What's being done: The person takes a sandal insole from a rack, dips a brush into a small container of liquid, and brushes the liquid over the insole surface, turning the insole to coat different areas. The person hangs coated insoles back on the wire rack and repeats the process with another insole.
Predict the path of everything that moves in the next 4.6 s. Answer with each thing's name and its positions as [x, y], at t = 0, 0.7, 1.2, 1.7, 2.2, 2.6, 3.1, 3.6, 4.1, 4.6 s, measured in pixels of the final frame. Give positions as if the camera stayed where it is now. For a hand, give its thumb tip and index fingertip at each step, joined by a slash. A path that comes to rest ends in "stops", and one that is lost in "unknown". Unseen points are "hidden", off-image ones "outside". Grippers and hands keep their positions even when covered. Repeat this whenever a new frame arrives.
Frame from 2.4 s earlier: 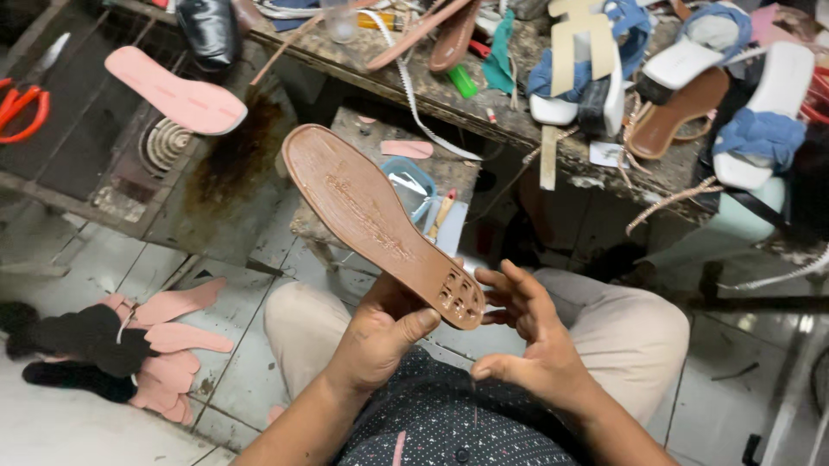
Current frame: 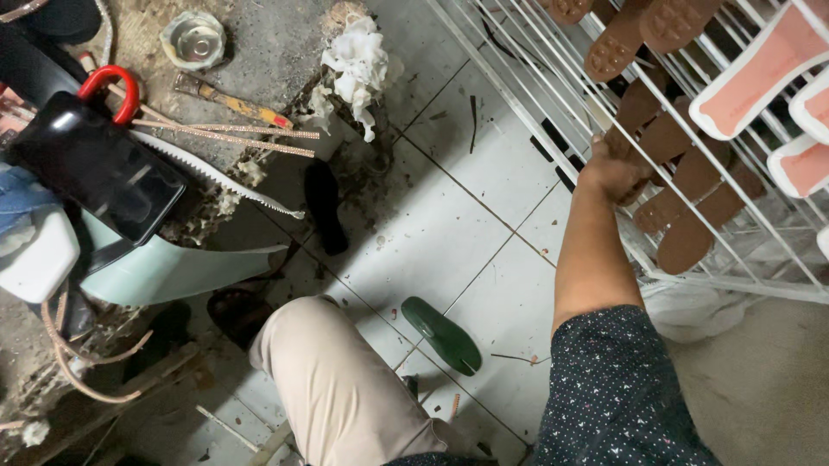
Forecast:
brown sandal insole: hidden [627, 30] [170, 453] outside outside outside outside outside outside outside
right hand: [596, 122]/[655, 162] [612, 39]/[601, 37] outside outside outside outside outside outside outside outside

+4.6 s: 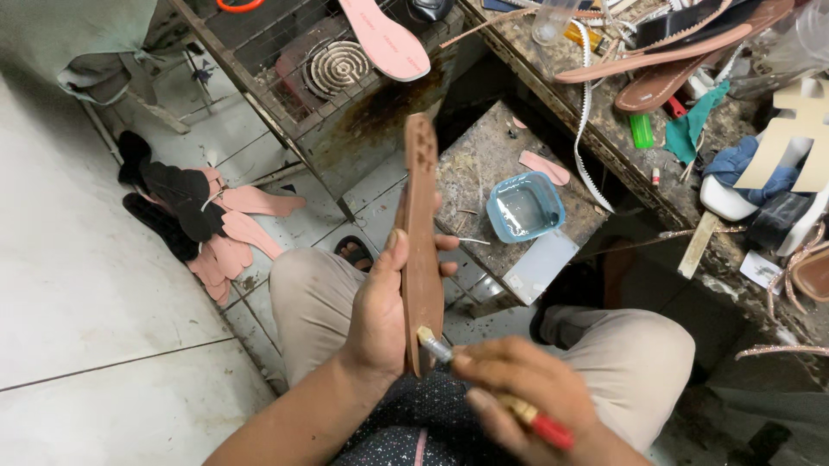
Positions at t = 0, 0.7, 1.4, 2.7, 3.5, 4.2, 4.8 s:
brown sandal insole: [422, 249] [449, 271] [401, 280] [421, 317] [448, 326] [440, 333] [434, 336]
wooden brush with red tip: [494, 387] [530, 310] [600, 231] [611, 245] [565, 306] [560, 303] [538, 326]
left hand: [393, 235]/[436, 201] [424, 251]/[464, 220] [365, 247]/[426, 231] [381, 277]/[441, 261] [406, 305]/[461, 273] [401, 300]/[456, 276] [404, 294]/[450, 276]
right hand: [484, 386]/[474, 358] [518, 312]/[516, 299] [590, 231]/[581, 215] [602, 241]/[592, 234] [525, 303]/[541, 277] [517, 301]/[535, 277] [500, 319]/[519, 289]

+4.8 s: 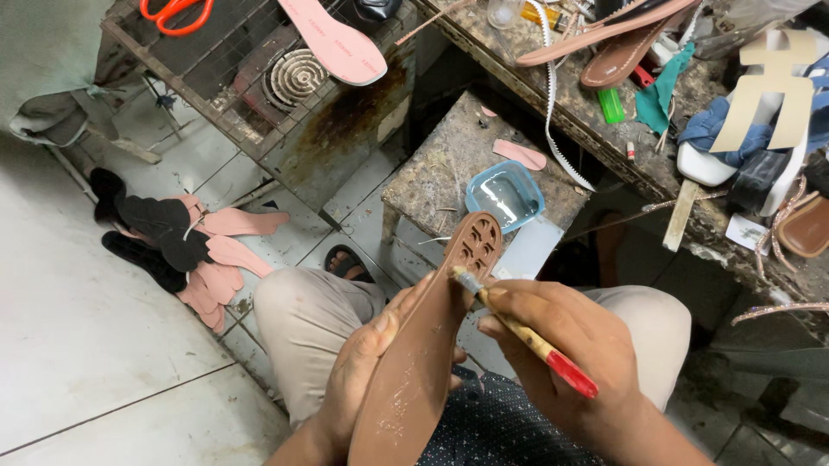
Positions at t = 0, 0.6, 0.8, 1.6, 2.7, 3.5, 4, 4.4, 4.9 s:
brown sandal insole: [421, 349] [419, 353] [417, 354] [417, 353] [416, 351] [397, 327] [377, 306] [404, 289] [429, 287]
wooden brush with red tip: [522, 331] [508, 334] [503, 337] [484, 363] [460, 399] [548, 199] [530, 187] [558, 217] [480, 355]
left hand: [383, 312]/[432, 283] [381, 315]/[437, 283] [381, 313]/[435, 281] [381, 315]/[434, 277] [385, 311]/[436, 278] [355, 291]/[419, 273] [324, 290]/[385, 265] [347, 283]/[397, 244] [378, 295]/[419, 245]
right hand: [482, 328]/[497, 296] [476, 329]/[485, 298] [473, 332]/[482, 300] [460, 360]/[463, 323] [437, 396]/[439, 358] [527, 210]/[534, 203] [508, 197]/[519, 188] [543, 220]/[547, 216] [446, 348]/[459, 321]

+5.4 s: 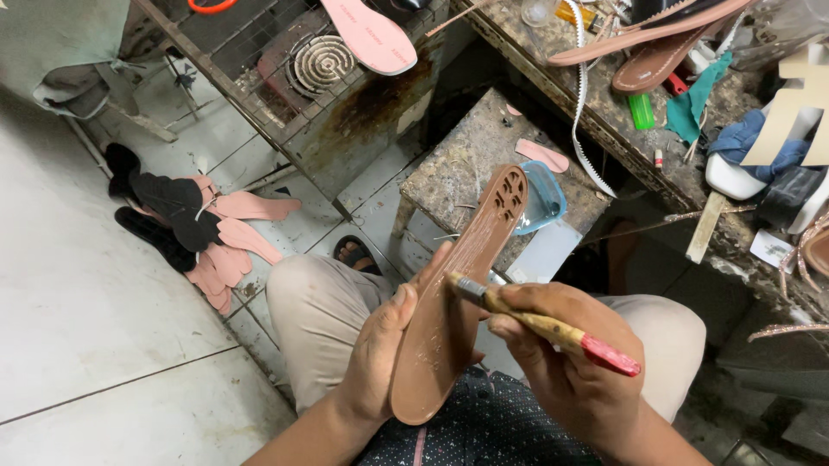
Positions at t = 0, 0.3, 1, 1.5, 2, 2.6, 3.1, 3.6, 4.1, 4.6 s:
wooden brush with red tip: [540, 324] [519, 337] [502, 353] [511, 346] [503, 354] [494, 360] [483, 373] [474, 384] [467, 393] [461, 402]
right hand: [495, 323]/[508, 297] [475, 329]/[495, 304] [459, 348]/[474, 317] [472, 334]/[490, 306] [462, 346]/[478, 315] [451, 355]/[468, 319] [443, 368]/[457, 332] [434, 380]/[446, 344] [429, 390]/[439, 353] [427, 401]/[430, 361]

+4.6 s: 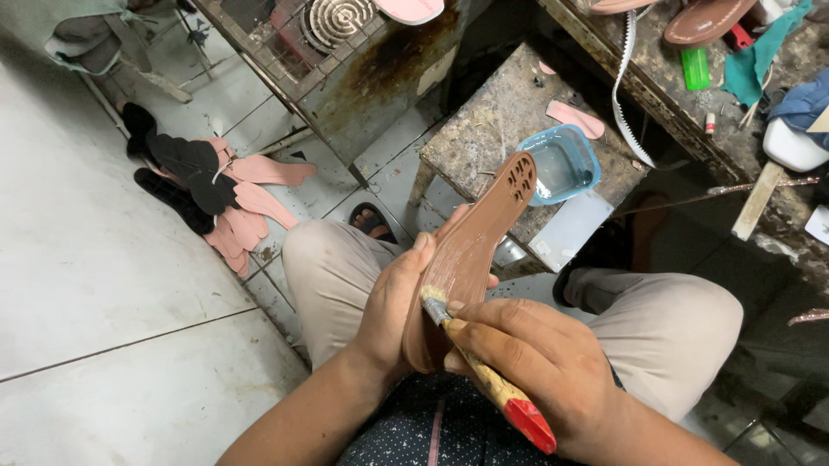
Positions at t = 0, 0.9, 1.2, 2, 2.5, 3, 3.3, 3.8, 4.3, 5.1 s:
brown sandal insole: [462, 263] [452, 259] [448, 261] [426, 231] [433, 209] [455, 260] [506, 283] [515, 273] [511, 269] [502, 266]
wooden brush with red tip: [487, 371] [471, 388] [464, 391] [601, 181] [576, 155] [622, 181] [652, 269] [550, 355] [555, 339] [547, 330]
left hand: [419, 239]/[468, 212] [406, 230]/[455, 207] [404, 227]/[454, 207] [385, 202]/[434, 202] [439, 258]/[396, 182] [419, 287]/[408, 195] [466, 328]/[466, 215] [479, 342]/[477, 223] stops
right hand: [450, 369]/[456, 329] [438, 387]/[443, 348] [441, 394]/[439, 355] [573, 188]/[582, 180] [556, 170]/[568, 164] [606, 186]/[613, 180] [609, 280]/[614, 244] [492, 331]/[518, 307] [502, 320]/[527, 292] [496, 317]/[518, 284]

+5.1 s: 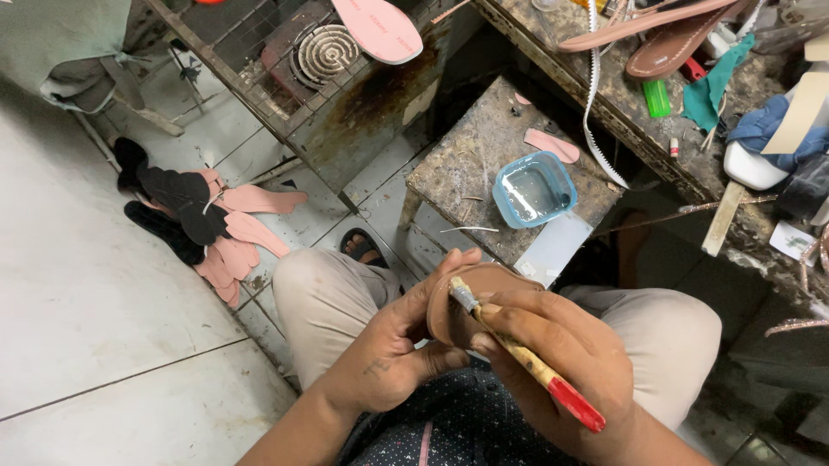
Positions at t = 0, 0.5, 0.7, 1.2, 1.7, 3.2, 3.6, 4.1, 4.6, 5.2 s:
brown sandal insole: [483, 291] [472, 297] [470, 297] [464, 313] [468, 317] [467, 308] [465, 309] [482, 320] [479, 324] [474, 323]
wooden brush with red tip: [523, 353] [511, 356] [507, 358] [524, 347] [521, 348] [505, 371] [501, 374] [528, 331] [519, 335] [516, 337]
left hand: [468, 366]/[460, 251] [465, 365]/[457, 254] [463, 361]/[456, 253] [459, 352]/[450, 246] [463, 355]/[456, 250] [457, 355]/[454, 255] [453, 355]/[447, 251] [435, 303]/[453, 210] [437, 302]/[458, 218] [436, 299]/[456, 216]
right hand: [476, 342]/[495, 311] [470, 344]/[481, 316] [466, 349]/[477, 321] [486, 343]/[493, 309] [479, 347]/[488, 311] [488, 377]/[474, 335] [483, 379]/[470, 347] [494, 346]/[493, 294] [486, 333]/[489, 298] [483, 334]/[485, 309]

